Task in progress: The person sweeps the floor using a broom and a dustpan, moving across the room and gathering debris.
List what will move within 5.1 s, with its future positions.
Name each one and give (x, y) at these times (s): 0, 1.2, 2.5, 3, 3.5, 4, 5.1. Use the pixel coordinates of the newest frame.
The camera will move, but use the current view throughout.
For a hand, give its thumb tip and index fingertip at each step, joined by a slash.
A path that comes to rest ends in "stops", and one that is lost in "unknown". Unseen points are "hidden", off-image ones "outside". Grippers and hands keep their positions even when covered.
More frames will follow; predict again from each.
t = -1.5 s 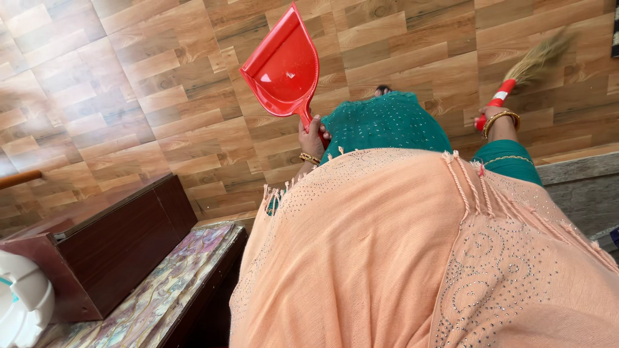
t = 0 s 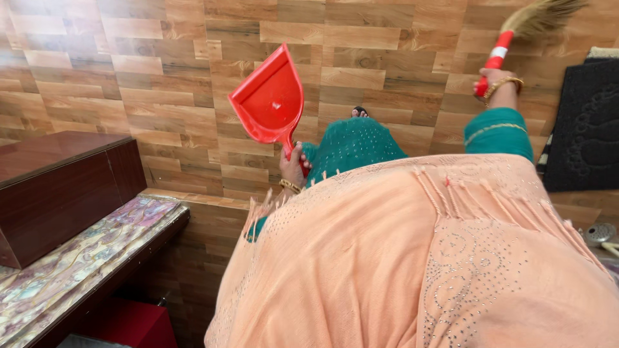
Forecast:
red plastic dustpan: (272, 101) (206, 141) (151, 134) (132, 143) (112, 153) (98, 135) (97, 145)
grass broom with red handle: (507, 34) (263, 68) (203, 43) (141, 52) (124, 67) (214, 12) (95, 78)
left hand: (299, 146)/(297, 145) (243, 169)/(241, 162) (189, 141)/(191, 139) (169, 148)/(172, 147) (147, 160)/(149, 157) (133, 143)/(136, 141) (117, 131)/(126, 134)
right hand: (480, 66)/(485, 72) (299, 112)/(304, 106) (232, 81)/(235, 72) (206, 95)/(202, 78) (179, 80)/(177, 67) (218, 54)/(227, 50) (126, 43)/(121, 41)

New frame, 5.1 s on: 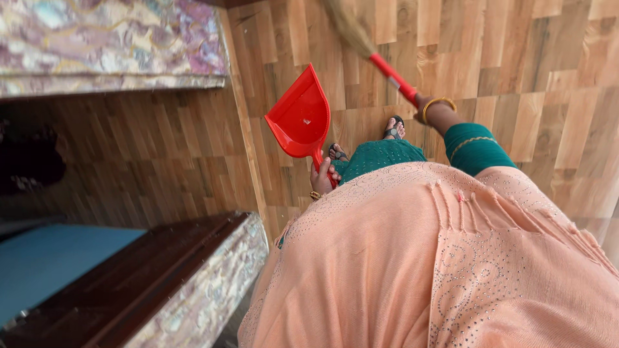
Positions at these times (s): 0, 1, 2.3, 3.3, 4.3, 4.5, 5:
red plastic dustpan: (302, 117) (286, 150) (286, 102) (325, 131) (380, 164) stops
grass broom with red handle: (373, 56) (397, 20) (370, 90) (395, 179) (504, 143) (529, 191) (508, 280)
left hand: (327, 159)/(322, 152) (318, 180)/(314, 174) (302, 152)/(300, 141) (313, 175)/(316, 165) (367, 207)/(366, 197) (367, 206)/(365, 198) (360, 206)/(361, 194)
right hand: (415, 117)/(417, 97) (402, 62)/(415, 47) (396, 149)/(404, 141) (386, 239)/(394, 236) (494, 201)/(502, 199) (516, 218)/(508, 215) (477, 272)/(474, 274)

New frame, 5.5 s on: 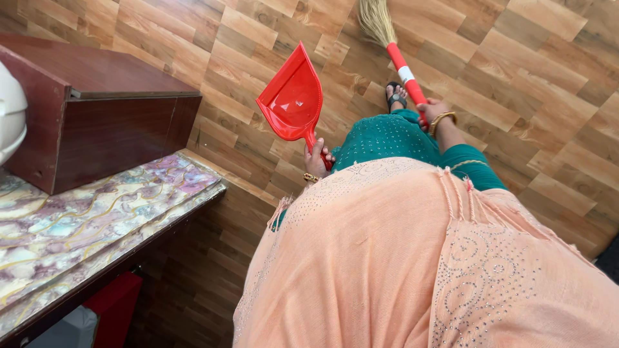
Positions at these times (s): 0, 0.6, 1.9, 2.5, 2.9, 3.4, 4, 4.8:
red plastic dustpan: (293, 99) (290, 128) (328, 189) (334, 184) (359, 188) (419, 209) (446, 217) (439, 184)
grass broom with red handle: (392, 46) (408, 102) (378, 172) (471, 239) (424, 218) (535, 317) (566, 299) (539, 222)
left hand: (320, 140)/(315, 134) (314, 171)/(310, 162) (351, 231)/(345, 220) (344, 230)/(341, 220) (360, 233)/(357, 229) (414, 253)/(409, 246) (436, 260)/(430, 256) (433, 232)/(428, 222)
right hand: (416, 105)/(419, 99) (395, 159)/(402, 158) (414, 233)/(415, 211) (459, 295)/(468, 286) (436, 288)/(443, 274) (504, 345)/(512, 342) (532, 343)/(539, 337) (529, 283)/(533, 276)

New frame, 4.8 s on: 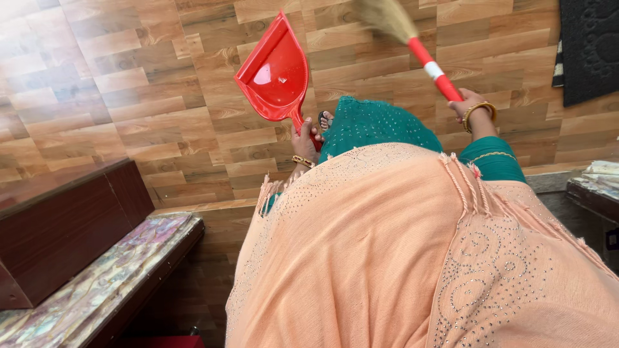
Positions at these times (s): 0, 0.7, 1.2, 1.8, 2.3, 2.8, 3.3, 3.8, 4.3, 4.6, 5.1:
red plastic dustpan: (276, 74) (294, 20) (285, 43) (270, 53) (250, 92) (239, 128) (233, 138) (220, 124) (198, 78) (198, 83) (217, 110)
grass broom with red handle: (413, 42) outside outside outside outside (282, 0) (246, 31) outside outside outside (199, 26)
left hand: (308, 120)/(304, 116) (338, 65)/(332, 62) (338, 70)/(329, 70) (322, 77)/(319, 76) (299, 108)/(293, 107) (285, 137)/(279, 135) (278, 143)/(273, 142) (265, 127)/(261, 126) (246, 79)/(242, 82) (246, 75)/(243, 80) (257, 86)/(255, 92)
right hand: (448, 103)/(451, 94) (519, 7)/(520, 4) outside outside (359, 43)/(363, 39) (333, 65)/(333, 55) (288, 55)/(288, 49) (312, 37)/(319, 29) outside outside outside

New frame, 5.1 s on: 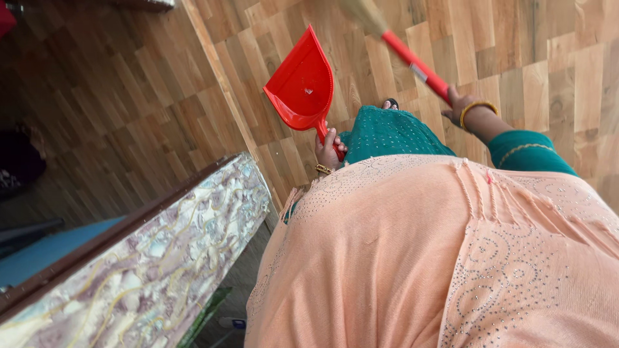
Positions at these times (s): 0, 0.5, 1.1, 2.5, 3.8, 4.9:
red plastic dustpan: (303, 86) (290, 104) (259, 80) (185, 45) outside outside
grass broom with red handle: (387, 35) (377, 58) (336, 86) outside outside outside
left hand: (332, 130)/(327, 123) (322, 144)/(317, 138) (288, 126)/(286, 121) (223, 80)/(221, 75) (207, 18)/(209, 13) (220, 1)/outside
right hand: (442, 112)/(453, 85) (447, 89)/(451, 79) (400, 108)/(404, 98) (324, 5)/outside outside (330, 32)/(338, 35)

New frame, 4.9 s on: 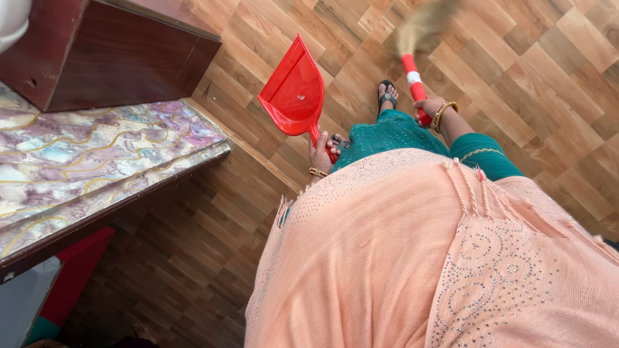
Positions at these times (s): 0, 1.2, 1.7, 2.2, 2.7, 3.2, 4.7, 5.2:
red plastic dustpan: (295, 92) (324, 43) (309, 48) (296, 50) (297, 30) outside (310, 21) (306, 68)
grass broom with red handle: (407, 55) outside outside outside outside outside outside (459, 32)
left hand: (324, 133)/(319, 125) (357, 86)/(350, 82) (345, 86)/(342, 88) (328, 92)/(326, 94) (327, 76)/(323, 72) (347, 35)/(340, 34) (342, 65)/(336, 61) (336, 113)/(330, 106)
right hand: (414, 102)/(418, 100) outside (426, 40)/(426, 29) (435, 43)/(434, 37) outside/(469, 5) outside (477, 21)/(483, 26) (467, 97)/(472, 97)

